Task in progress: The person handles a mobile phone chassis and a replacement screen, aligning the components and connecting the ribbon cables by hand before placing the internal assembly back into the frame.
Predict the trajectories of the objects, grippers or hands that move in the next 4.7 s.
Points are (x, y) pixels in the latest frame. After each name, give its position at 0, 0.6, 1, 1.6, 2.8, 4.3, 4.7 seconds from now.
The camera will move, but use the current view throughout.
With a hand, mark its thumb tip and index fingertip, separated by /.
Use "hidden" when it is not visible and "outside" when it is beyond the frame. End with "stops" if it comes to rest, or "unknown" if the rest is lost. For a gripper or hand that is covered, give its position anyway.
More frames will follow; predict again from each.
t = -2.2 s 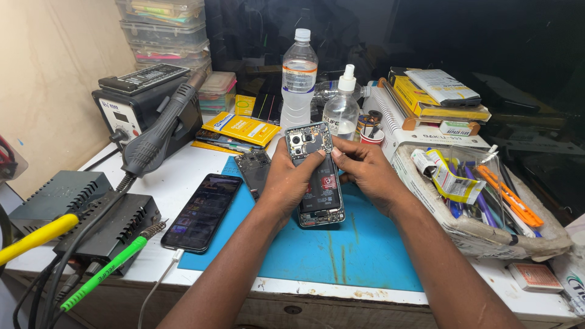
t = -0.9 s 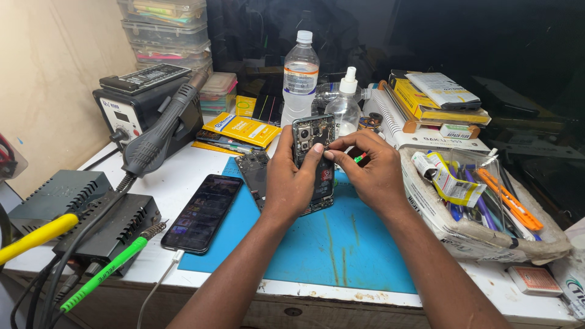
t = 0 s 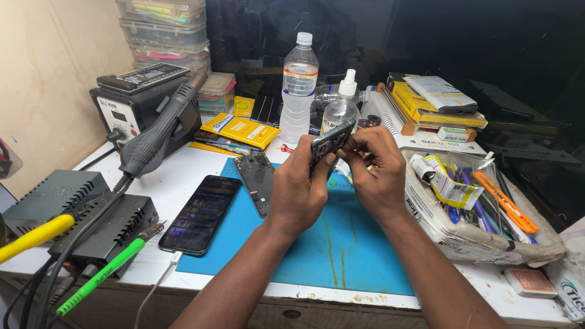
opened phone chassis with exposed battery: (331, 146) (339, 148) (324, 167) (324, 173) (323, 178) (302, 167) (301, 169)
left hand: (333, 156)/(323, 147) (332, 161)/(328, 153) (321, 149)/(312, 136) (323, 148)/(313, 134) (328, 151)/(312, 139) (326, 166)/(287, 144) (327, 165)/(287, 143)
right hand: (344, 151)/(348, 147) (345, 155)/(350, 148) (340, 152)/(338, 140) (335, 149)/(331, 146) (335, 153)/(330, 150) (344, 178)/(336, 152) (341, 176)/(333, 151)

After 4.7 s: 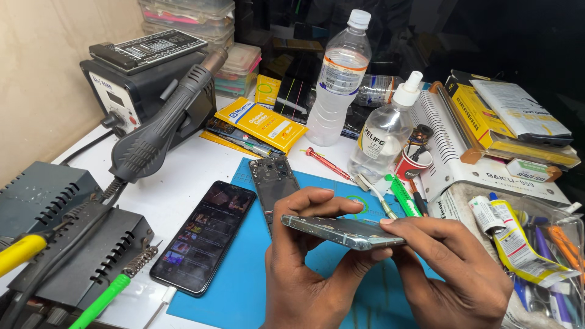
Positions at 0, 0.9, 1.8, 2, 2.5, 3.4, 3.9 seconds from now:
opened phone chassis with exposed battery: (342, 233) (352, 216) (363, 208) (363, 209) (363, 209) (362, 212) (367, 228)
left hand: (387, 251)/(329, 195) (384, 223)/(353, 195) (387, 196)/(369, 164) (385, 198)/(369, 166) (387, 194)/(368, 166) (385, 194)/(367, 166) (351, 176)/(387, 168)
right hand: (393, 244)/(393, 216) (377, 251)/(384, 220) (378, 243)/(380, 211) (377, 245)/(380, 214) (379, 243)/(378, 214) (378, 245)/(376, 216) (397, 227)/(423, 201)

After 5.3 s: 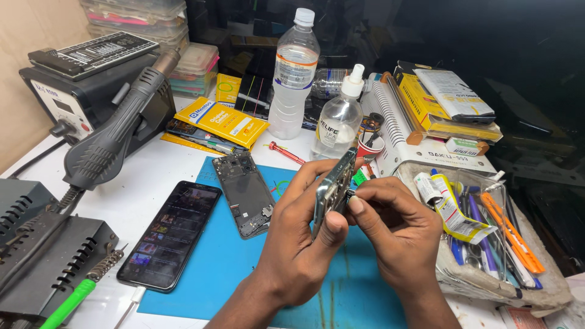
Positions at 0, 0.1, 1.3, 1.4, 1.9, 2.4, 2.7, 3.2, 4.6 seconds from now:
opened phone chassis with exposed battery: (335, 190) (334, 197) (343, 192) (344, 193) (324, 227) (326, 230) (324, 229) (328, 228) (341, 230)
left hand: (342, 217)/(355, 176) (338, 207)/(356, 172) (350, 225)/(345, 165) (350, 227)/(344, 165) (282, 164)/(356, 178) (291, 164)/(360, 196) (295, 163)/(359, 195) (317, 177)/(341, 204) (322, 185)/(356, 217)
right hand: (357, 206)/(356, 196) (357, 205)/(354, 197) (354, 202)/(348, 197) (354, 202)/(348, 199) (358, 199)/(349, 186) (353, 201)/(352, 195) (352, 200)/(351, 194) (347, 202)/(349, 190) (357, 201)/(352, 188)

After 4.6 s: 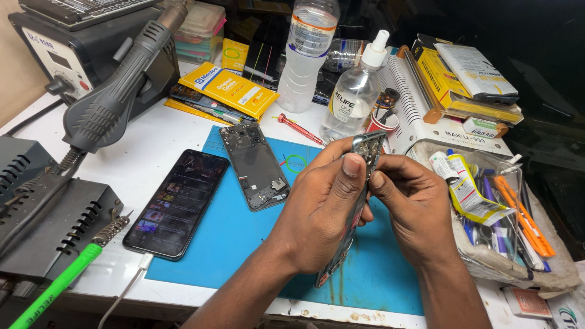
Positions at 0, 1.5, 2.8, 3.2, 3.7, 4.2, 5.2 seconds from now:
opened phone chassis with exposed battery: (357, 207) (350, 209) (346, 208) (343, 208) (342, 209) (341, 133) (364, 175)
left hand: (350, 156)/(376, 194) (338, 145)/(373, 178) (333, 146)/(369, 181) (330, 140)/(374, 190) (325, 137)/(380, 178) (287, 52)/(362, 66) (327, 94)/(362, 128)
right hand: (373, 178)/(367, 165) (374, 180)/(363, 169) (371, 179)/(362, 170) (368, 180)/(359, 172) (367, 178)/(358, 171) (405, 156)/(363, 152) (381, 147)/(404, 116)

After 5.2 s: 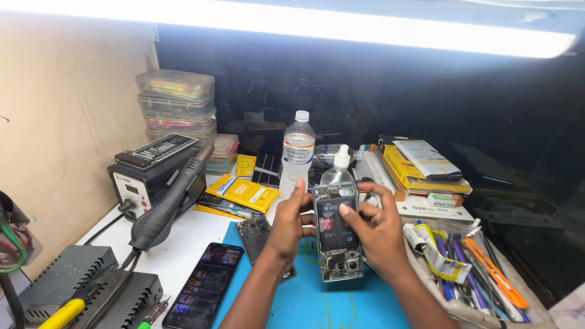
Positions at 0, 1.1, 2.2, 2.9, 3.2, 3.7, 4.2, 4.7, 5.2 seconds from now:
opened phone chassis with exposed battery: (337, 230) (334, 238) (336, 239) stops
left hand: (301, 181)/(331, 199) (320, 190)/(337, 207) (324, 188)/(335, 213) (340, 205)/(344, 206) (347, 210)/(350, 210) (332, 202)/(341, 202) (333, 204)/(340, 202) (333, 203)/(341, 202) (325, 193)/(335, 207)
right hand: (344, 209)/(357, 187) (335, 219)/(336, 203) (334, 223)/(338, 216) (344, 218)/(349, 209) (354, 203)/(349, 203) (355, 202)/(350, 204) (350, 205)/(348, 202) (352, 203)/(349, 199) (349, 213)/(348, 199)

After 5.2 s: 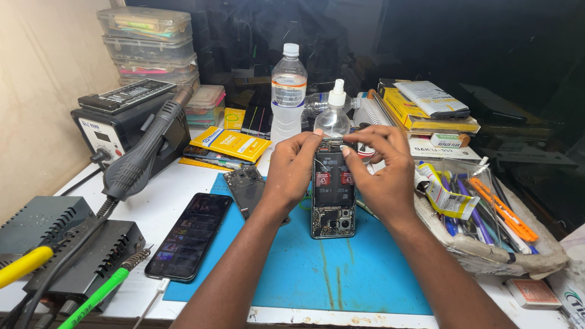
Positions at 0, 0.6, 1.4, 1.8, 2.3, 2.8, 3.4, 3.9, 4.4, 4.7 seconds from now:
opened phone chassis with exposed battery: (334, 187) (334, 188) (334, 188) (333, 187) (331, 189) (329, 187) (326, 188) (302, 184) (327, 187) (333, 185)
small black circuit board: (335, 144) (337, 145) (362, 129) (361, 127) (366, 125) (363, 124) (354, 129) (320, 134) (338, 136) (348, 137)
left hand: (319, 132)/(332, 150) (321, 134)/(334, 147) (317, 128)/(330, 153) (330, 143)/(332, 142) (326, 146)/(327, 145) (333, 143)/(327, 146) (334, 142)/(324, 146) (299, 143)/(295, 143) (327, 146)/(322, 143) (336, 143)/(335, 143)
right hand: (347, 153)/(346, 137) (348, 146)/(352, 138) (375, 130)/(371, 132) (377, 132)/(373, 133) (383, 128)/(379, 127) (380, 128)/(376, 129) (371, 134)/(368, 133) (333, 135)/(327, 137) (346, 144)/(344, 143) (364, 134)/(362, 134)

